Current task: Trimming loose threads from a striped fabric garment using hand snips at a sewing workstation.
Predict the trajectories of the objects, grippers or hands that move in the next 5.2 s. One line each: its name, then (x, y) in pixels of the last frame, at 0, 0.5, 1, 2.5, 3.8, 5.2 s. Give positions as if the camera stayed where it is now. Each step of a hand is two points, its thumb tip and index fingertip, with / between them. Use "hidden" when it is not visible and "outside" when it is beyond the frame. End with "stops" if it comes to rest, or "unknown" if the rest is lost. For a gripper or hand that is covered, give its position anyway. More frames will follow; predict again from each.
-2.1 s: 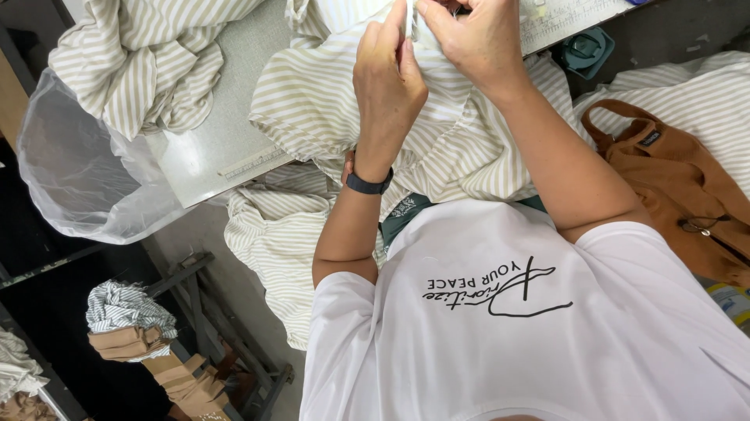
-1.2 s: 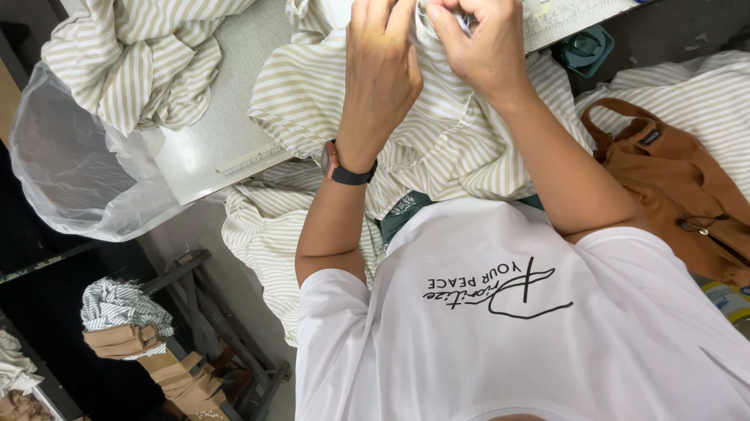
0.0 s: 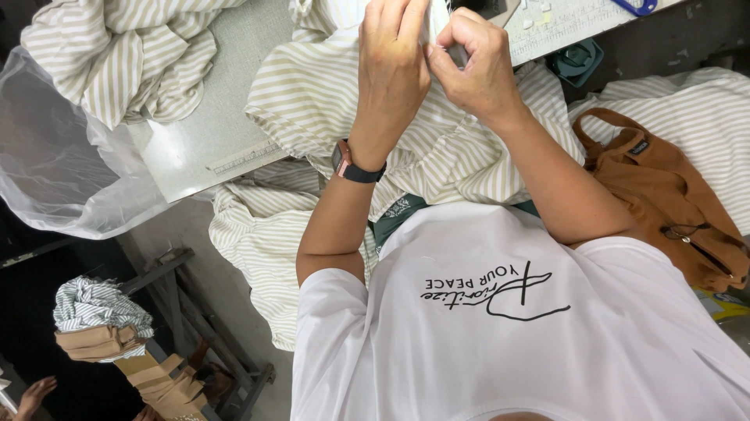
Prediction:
beige and white striped garment: (424, 119) (421, 111) (421, 109) (419, 119) (400, 137) (352, 145)
left hand: (414, 43)/outside (403, 23)/outside outside (359, 153)/(351, 141) (392, 132)/(384, 135) (423, 117)/(399, 112)
right hand: (432, 44)/(447, 59) (435, 24)/(452, 43) (438, 12)/(451, 31) (498, 166)/(531, 160) (433, 183)/(434, 181) (414, 130)/(413, 137)

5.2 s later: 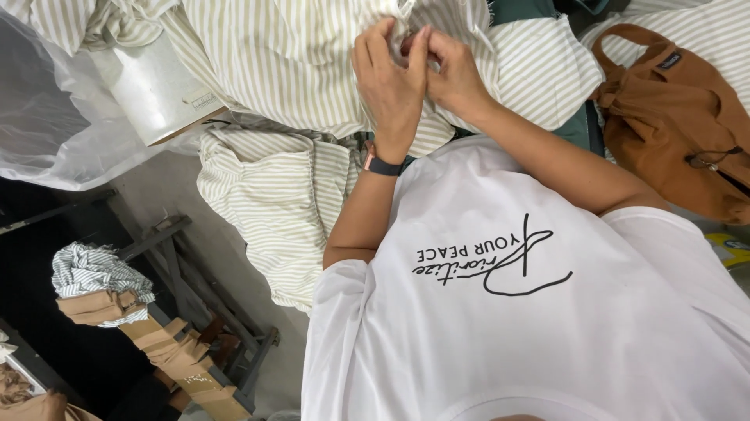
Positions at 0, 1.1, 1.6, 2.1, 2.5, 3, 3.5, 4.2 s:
beige and white striped garment: (340, 68) (327, 65) (315, 68) (350, 67) (361, 63) (364, 63) (358, 74) (359, 58)
left hand: (420, 27)/(393, 22) (386, 40)/(386, 34) (370, 40)/(371, 26) (414, 9)/(419, 8) (436, 13)/(446, 5) (441, 12)/(445, 1) (437, 16)/(444, 16) (443, 21)/outside
right hand: (410, 48)/(409, 58) (399, 31)/(397, 30) (397, 30)/(407, 38) unknown

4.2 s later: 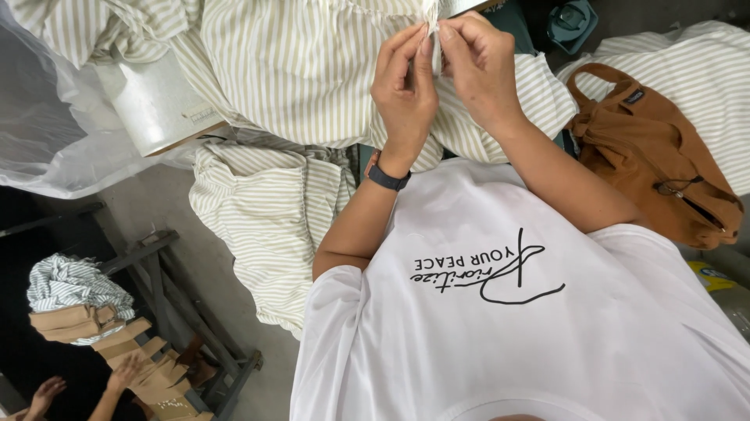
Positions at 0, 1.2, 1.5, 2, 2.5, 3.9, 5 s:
beige and white striped garment: (352, 76) (322, 45) (317, 42) (320, 42) (325, 51) (312, 51) (313, 23)
left hand: (429, 47)/(427, 29) (416, 48)/(442, 56) (413, 40)/(438, 54) outside/(436, 21) outside outside outside
right hand: (443, 28)/(431, 42) outside outside outside outside outside outside

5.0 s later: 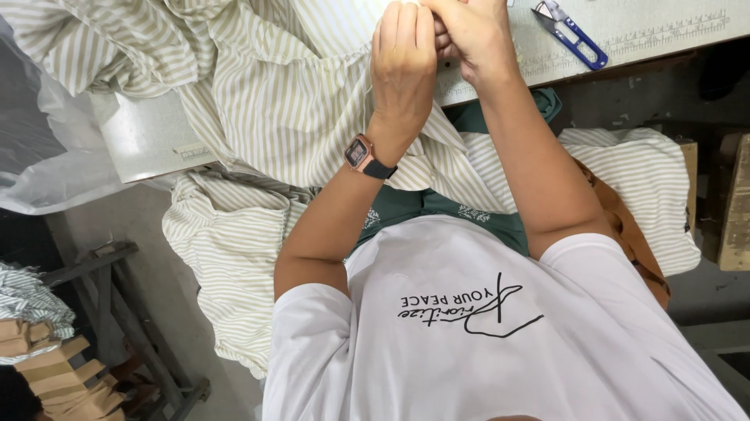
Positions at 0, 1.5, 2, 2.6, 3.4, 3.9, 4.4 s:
beige and white striped garment: (322, 99) (309, 87) (326, 95) (327, 81) (323, 71) (315, 69) (313, 65)
left hand: (408, 20)/(425, 25) (418, 16)/(421, 15) (434, 24)/(426, 37) (403, 28)/(409, 6) (400, 7)/(415, 1) (404, 7)/outside outside
right hand: (422, 4)/(459, 15) outside/(435, 24) (426, 41)/(423, 52) (417, 50)/(431, 62) (408, 62)/(432, 76) (401, 65)/(424, 81) (404, 62)/(420, 81)

